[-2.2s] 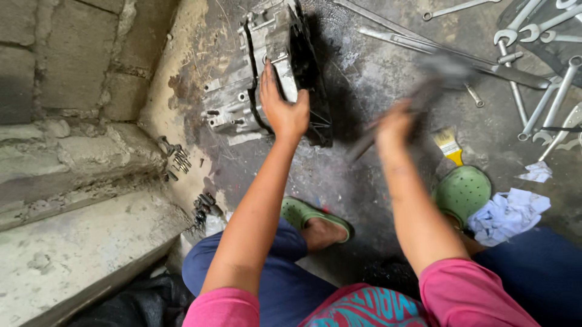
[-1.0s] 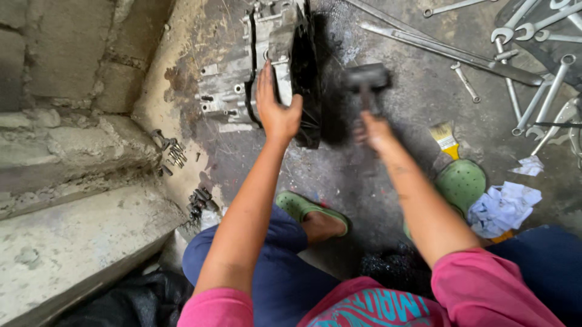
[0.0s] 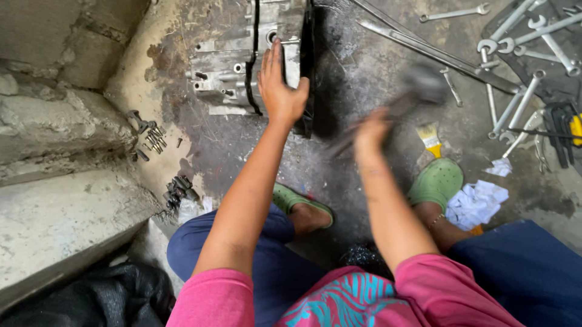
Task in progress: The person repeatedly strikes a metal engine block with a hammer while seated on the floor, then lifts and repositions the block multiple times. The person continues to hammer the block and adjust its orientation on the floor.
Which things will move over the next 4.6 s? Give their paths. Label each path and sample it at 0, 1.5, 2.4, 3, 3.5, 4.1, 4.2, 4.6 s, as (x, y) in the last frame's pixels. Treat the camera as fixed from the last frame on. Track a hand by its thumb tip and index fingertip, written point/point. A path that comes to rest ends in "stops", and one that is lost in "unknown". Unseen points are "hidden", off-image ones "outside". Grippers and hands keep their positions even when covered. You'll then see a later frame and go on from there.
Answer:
silver metal engine block: (258, 60) (256, 54) (254, 58) (251, 57) (250, 62) (244, 58) stops
black mallet hammer: (396, 109) (439, 74) (503, 114) (530, 99) (488, 116) (462, 118) (498, 129) (337, 126)
left hand: (303, 77)/(276, 38) (296, 75)/(268, 33) (295, 76)/(267, 37) (295, 76)/(267, 37) (291, 74)/(263, 35) stops
right hand: (386, 97)/(370, 105) (437, 73)/(415, 86) (513, 89)/(477, 91) (566, 68)/(521, 72) (495, 99)/(468, 107) (465, 106)/(446, 112) (509, 107)/(487, 111) (341, 113)/(334, 121)

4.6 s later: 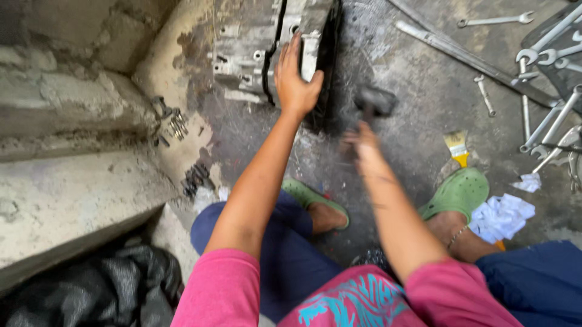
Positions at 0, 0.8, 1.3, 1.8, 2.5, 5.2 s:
black mallet hammer: (366, 125) (443, 78) (414, 115) (559, 117) (547, 134) hidden
left hand: (324, 68)/(299, 27) (319, 68)/(297, 29) (315, 74)/(292, 36) (319, 70)/(294, 35) (315, 68)/(291, 35) (306, 68)/(282, 38)
right hand: (371, 112)/(362, 120) (439, 95)/(430, 96) (473, 99)/(472, 90) outside (581, 129)/(550, 130) outside/(542, 104)

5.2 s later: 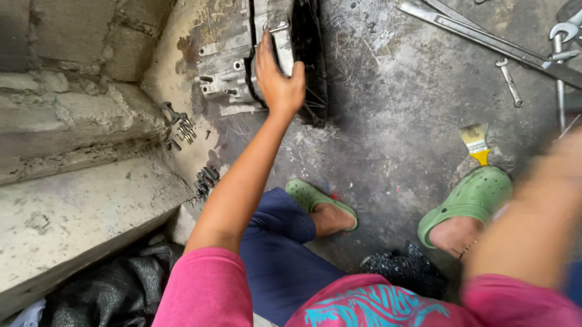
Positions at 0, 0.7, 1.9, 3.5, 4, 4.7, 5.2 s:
silver metal engine block: (264, 55) (254, 53) (257, 55) (252, 50) (265, 56) (261, 61) (263, 52)
black mallet hammer: hidden (547, 76) (520, 46) stops
black speckled seat: (403, 272) (403, 272) hidden hidden (374, 237) (377, 243) (354, 225)
left hand: (297, 65)/(265, 35) (314, 35)/(269, 11) (268, 59)/(264, 56) (437, 169)/(427, 169) (400, 244)/(397, 243) (408, 237)/(407, 239) (374, 233)/(372, 236)
right hand: outside (520, 88)/(537, 103) (272, 8)/outside (276, 7)/(316, 2) (299, 25)/(327, 12) (294, 27)/(322, 15) (301, 27)/(330, 17)

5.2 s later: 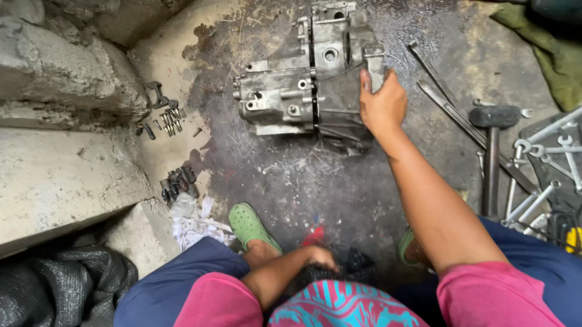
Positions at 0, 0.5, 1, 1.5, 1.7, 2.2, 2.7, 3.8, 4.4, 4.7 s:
left hand: (351, 278)/(345, 280) (307, 112)/(284, 95) (307, 103)/(295, 89) (303, 102)/(296, 87) (303, 102)/(297, 86) (305, 102)/(297, 88) (300, 120)/(291, 105) (309, 98)/(305, 88) (302, 100)/(301, 88) (302, 98)/(300, 85)
right hand: (362, 74)/(386, 76) (361, 65)/(381, 73) (366, 59)/(390, 63) (365, 59)/(387, 59) (367, 58)/(388, 59) (368, 60)/(388, 64) (355, 89)/(376, 92) (379, 62)/(400, 66) (373, 68)/(392, 74) (372, 64)/(391, 74)

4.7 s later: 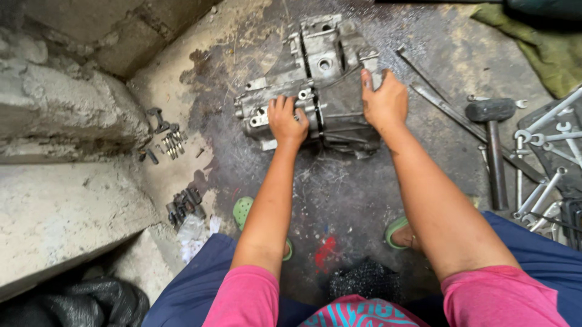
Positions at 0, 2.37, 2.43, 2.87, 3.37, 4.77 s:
silver metal engine block: (313, 91) (314, 121) (314, 120) (315, 116) (311, 111) (312, 89)
left hand: (299, 110)/(296, 98) (299, 111)/(296, 101) (299, 112)/(297, 101) (302, 112)/(298, 94) (259, 107)/(239, 104) (263, 108)/(254, 95)

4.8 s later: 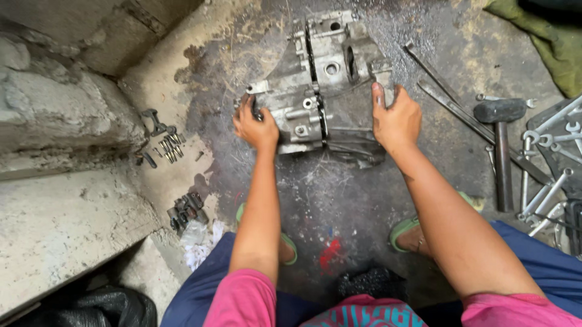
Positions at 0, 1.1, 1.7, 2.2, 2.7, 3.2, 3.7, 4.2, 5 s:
silver metal engine block: (316, 91) (318, 97) (316, 89) (314, 91) (314, 94) (313, 98) (313, 96) (309, 101) (316, 96)
left hand: (263, 110)/(253, 96) (265, 102)/(251, 88) (261, 99)/(250, 85) (261, 104)/(250, 91) (263, 118)/(252, 104) (263, 123)/(252, 109) (264, 123)/(252, 108) (261, 129)/(251, 115) (268, 120)/(256, 107)
right hand: (374, 85)/(396, 88) (376, 79)/(394, 89) (372, 78)/(391, 84) (372, 82)/(394, 84) (371, 105)/(391, 107) (369, 115)/(389, 115) (369, 113)/(391, 113) (362, 125)/(383, 123) (377, 106)/(397, 108)

